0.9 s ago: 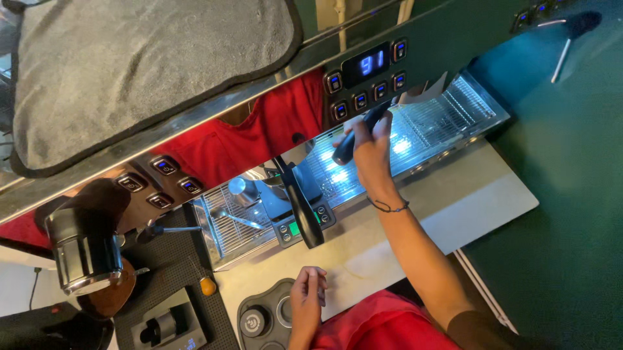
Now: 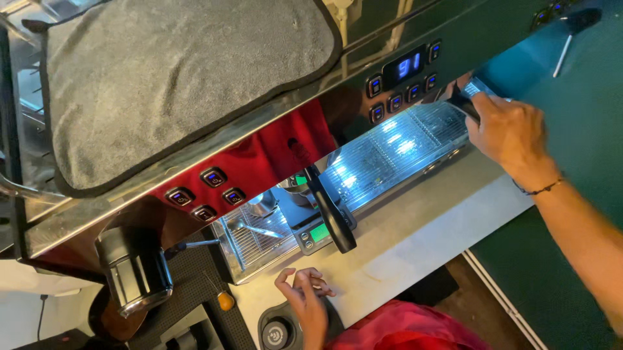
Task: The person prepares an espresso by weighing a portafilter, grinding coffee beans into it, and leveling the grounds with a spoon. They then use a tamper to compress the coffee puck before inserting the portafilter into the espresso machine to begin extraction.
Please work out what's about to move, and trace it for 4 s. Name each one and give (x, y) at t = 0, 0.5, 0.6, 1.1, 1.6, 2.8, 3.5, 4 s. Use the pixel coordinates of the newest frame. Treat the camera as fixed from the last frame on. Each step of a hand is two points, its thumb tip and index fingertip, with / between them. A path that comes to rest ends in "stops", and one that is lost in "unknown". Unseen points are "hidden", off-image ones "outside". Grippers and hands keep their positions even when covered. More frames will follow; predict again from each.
black scale with green display: (306, 213) (306, 213) (306, 213) (346, 193) (385, 169) (418, 152) stops
small steel espresso pitcher: (297, 187) (297, 187) (297, 187) (333, 168) (384, 139) (416, 126) (412, 126) (409, 127)
left hand: (301, 274)/(298, 272) (295, 241)/(287, 224) (295, 242)/(288, 224) (328, 229)/(315, 212) (374, 195)/(361, 178) (417, 183)/(387, 164) (415, 183)/(386, 165) (409, 187)/(386, 167)
right hand: (469, 117)/(482, 110) (391, 192)/(396, 170) (357, 222)/(356, 188) (374, 206)/(365, 176) (420, 181)/(414, 154) (588, 13)/outside (574, 21)/outside (569, 45)/(591, 2)

